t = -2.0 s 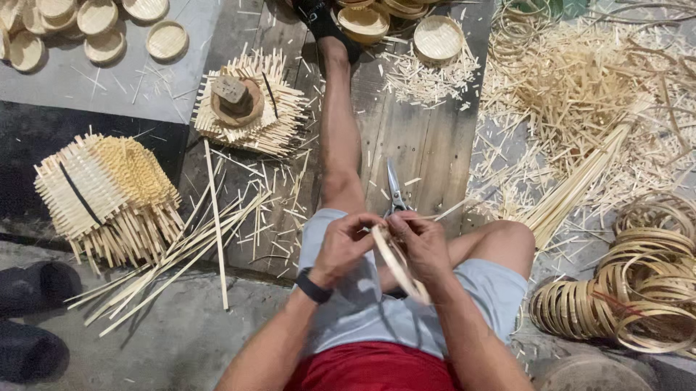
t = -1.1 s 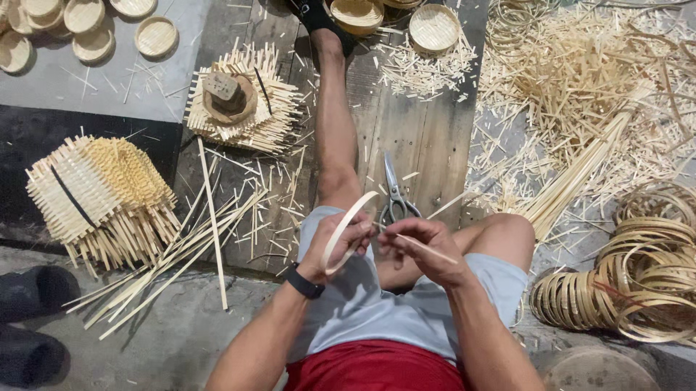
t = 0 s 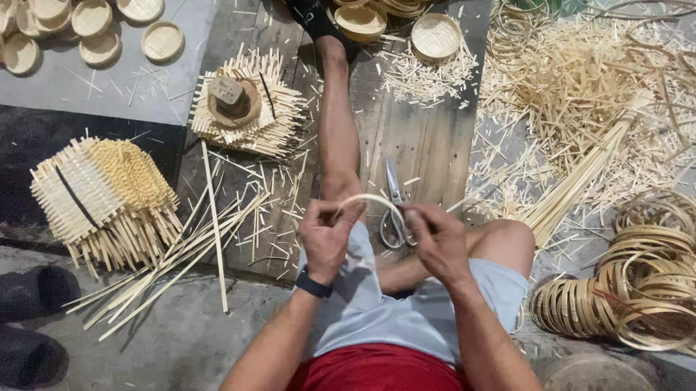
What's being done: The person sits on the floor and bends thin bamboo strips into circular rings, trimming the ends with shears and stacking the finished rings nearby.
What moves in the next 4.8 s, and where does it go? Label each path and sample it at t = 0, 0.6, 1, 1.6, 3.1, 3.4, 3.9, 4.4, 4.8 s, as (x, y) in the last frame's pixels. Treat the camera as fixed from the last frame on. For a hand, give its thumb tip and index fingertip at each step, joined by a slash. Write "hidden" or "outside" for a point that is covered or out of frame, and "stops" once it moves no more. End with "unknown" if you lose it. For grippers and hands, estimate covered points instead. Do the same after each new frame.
metal shears: (395, 202) (395, 202) (396, 200) (407, 246) (414, 251) (423, 212) (402, 194) stops
bamboo strip ring: (370, 212) (364, 212) (358, 200) (352, 184) (364, 200) (351, 203) (369, 232) (390, 269) (389, 277)
left hand: (357, 206)/(342, 210) (367, 206)/(348, 208) (343, 203)/(349, 196) (347, 196)/(350, 196) (365, 196)/(366, 198) (331, 195)/(334, 192) (349, 207)/(352, 215) (374, 195)/(389, 225) (372, 186)/(379, 232)
right hand: (412, 215)/(404, 211) (379, 258)/(391, 275) (395, 237)/(411, 223) (404, 268)/(418, 262) (400, 271)/(411, 270) (397, 236)/(420, 238) (411, 211)/(420, 201) (385, 241)/(382, 226) (387, 238)/(381, 223)

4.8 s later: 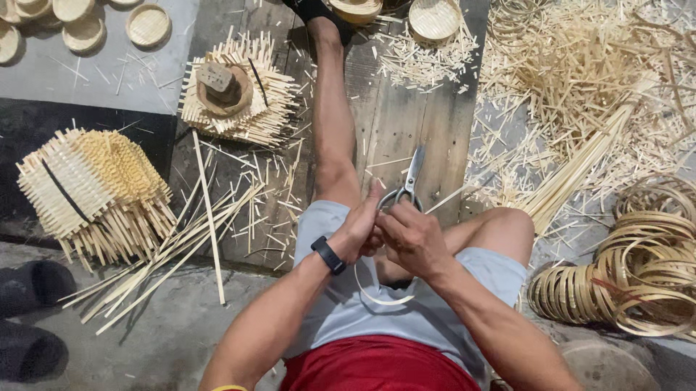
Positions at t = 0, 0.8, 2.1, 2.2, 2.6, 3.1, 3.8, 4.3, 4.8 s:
bamboo strip ring: (386, 272) (382, 241) hidden hidden hidden hidden hidden hidden hidden
bamboo strip ring: (209, 217) (209, 217) (328, 204) (356, 202) (335, 215) (318, 232) (303, 233) (312, 243) (320, 240)
left hand: (369, 179)/(376, 225) (341, 201)/(341, 200) (287, 285)/(289, 280) (288, 285)/(291, 281) (215, 251)/(217, 249) (294, 211)/(292, 225) (290, 207)/(300, 209) (323, 223)/(315, 233) (324, 232)/(323, 242)
right hand: (384, 232)/(378, 217) (408, 219)/(403, 220) (404, 160)/(402, 156) (411, 161)/(406, 150) (432, 169)/(425, 154) (361, 190)/(378, 205) (344, 223)/(338, 202) (346, 238)/(317, 229) (335, 238)/(332, 229)

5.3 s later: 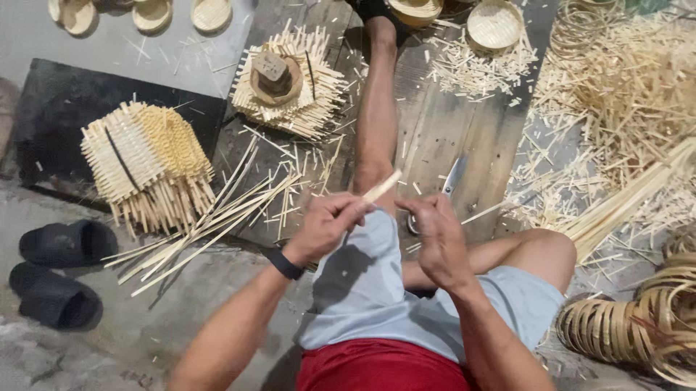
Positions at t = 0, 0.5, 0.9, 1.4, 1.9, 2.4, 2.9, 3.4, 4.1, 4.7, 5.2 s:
bamboo strip ring: (378, 191) (392, 193) (402, 202) (424, 223) (397, 205) (448, 250) (405, 199) (416, 219) (414, 262) (418, 274) (417, 266)
left hand: (363, 205)/(370, 212) (382, 214)/(390, 218) (384, 221)/(388, 227) (400, 235)/(404, 246) (400, 230)/(404, 230) (424, 263)/(432, 268) (399, 234)/(410, 227) (387, 196)/(389, 196) (400, 232)/(407, 227) (409, 237)/(419, 224) (414, 216)/(413, 215)
right hand: (420, 212)/(402, 201) (409, 222)/(411, 218) (404, 232)/(404, 231) (408, 219)/(407, 216) (412, 228)/(415, 216) (410, 208)/(405, 214) (414, 245)/(412, 231) (441, 259)/(439, 251) (423, 212)/(424, 213) (434, 208)/(438, 202) (436, 235)/(427, 223)

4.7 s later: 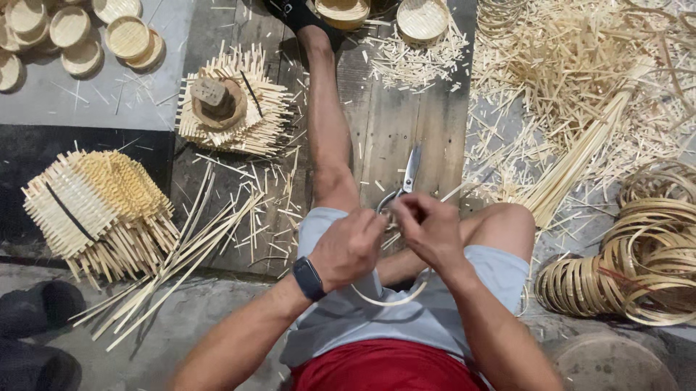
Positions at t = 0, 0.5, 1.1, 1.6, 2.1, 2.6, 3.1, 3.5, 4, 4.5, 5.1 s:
bamboo strip ring: (389, 272) (387, 264) (393, 267) (352, 220) (356, 229) (373, 248) (378, 254) (384, 261) (362, 234) (409, 257) (350, 212)
left hand: (375, 237)/(381, 222) (378, 216)/(378, 214) (381, 230)/(383, 219) (378, 220)/(386, 224) (386, 228)/(392, 232) (387, 231)/(394, 228) (387, 232)/(394, 229) (389, 238)/(394, 229) (388, 228)/(394, 228) (382, 223)/(381, 216) (342, 227)/(344, 214)
right hand: (394, 204)/(398, 198) (398, 230)/(386, 220) (393, 208)/(389, 217) (402, 223)/(395, 218) (403, 229)/(402, 228) (401, 233)/(402, 232) (402, 229)/(406, 223) (403, 233)/(411, 219) (403, 227)/(405, 220) (403, 220)/(398, 210) (357, 219)/(358, 227)

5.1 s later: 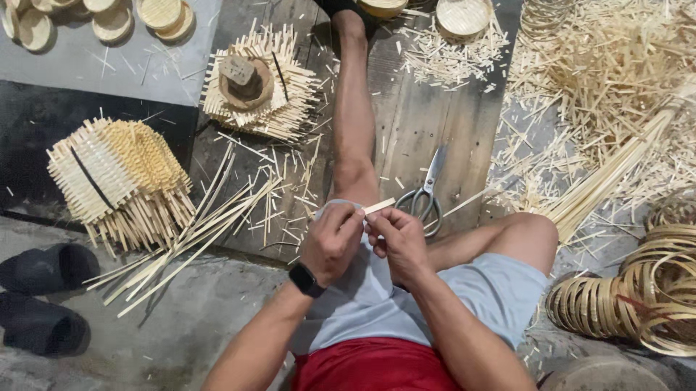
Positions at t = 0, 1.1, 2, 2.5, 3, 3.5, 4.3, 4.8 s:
metal shears: (427, 191) (428, 194) (404, 251) (426, 202) (418, 187) stops
bamboo strip ring: (368, 210) (353, 198) (360, 192) (371, 217) (387, 247) (398, 274) hidden hidden
left hand: (359, 224)/(362, 211) (342, 218)/(344, 213) (348, 210)/(354, 205) (336, 203)/(349, 203) (370, 206)/(374, 212) (375, 177)/(383, 223) (232, 239)/(208, 221) (228, 227)/(225, 222)
right hand: (373, 217)/(373, 225) (417, 218)/(429, 216) (401, 273)/(419, 262) (412, 219)/(430, 218) (402, 223)/(402, 203) (391, 232)/(383, 215) (502, 124)/(493, 133) (413, 209)/(407, 210)

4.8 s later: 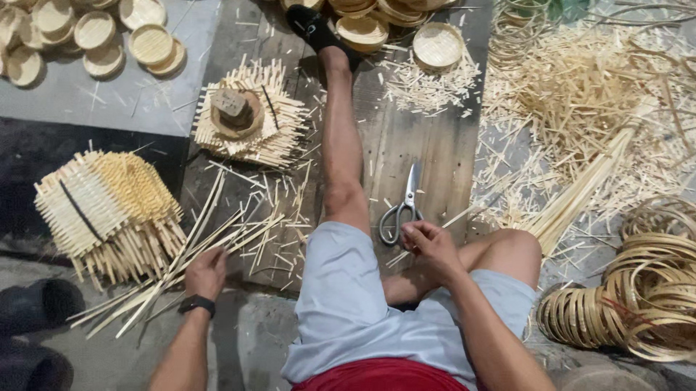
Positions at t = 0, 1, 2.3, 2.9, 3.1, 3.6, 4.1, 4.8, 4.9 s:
metal shears: (407, 204) (407, 204) (407, 204) (407, 204) (407, 204) (407, 204) (407, 204) (409, 170) (407, 163)
bamboo strip ring: (223, 252) (309, 265) (328, 263) (335, 265) (343, 265) (351, 273) (387, 246) (339, 236) (333, 230)
left hand: (225, 251)/(221, 245) (221, 237)/(240, 235) (337, 248)/(326, 261) (343, 251)/(337, 262) (346, 254)/(340, 264) (340, 258)/(346, 273) (366, 222)/(377, 234) (305, 241)/(317, 247) (300, 237)/(314, 242)
right hand: (407, 228)/(400, 229) (416, 218)/(399, 223) (362, 265)/(331, 256) (361, 262)/(350, 254) (358, 260)/(354, 250) (363, 262)/(364, 247) (402, 221)/(403, 232) (404, 204)/(408, 197) (405, 228)/(405, 224)

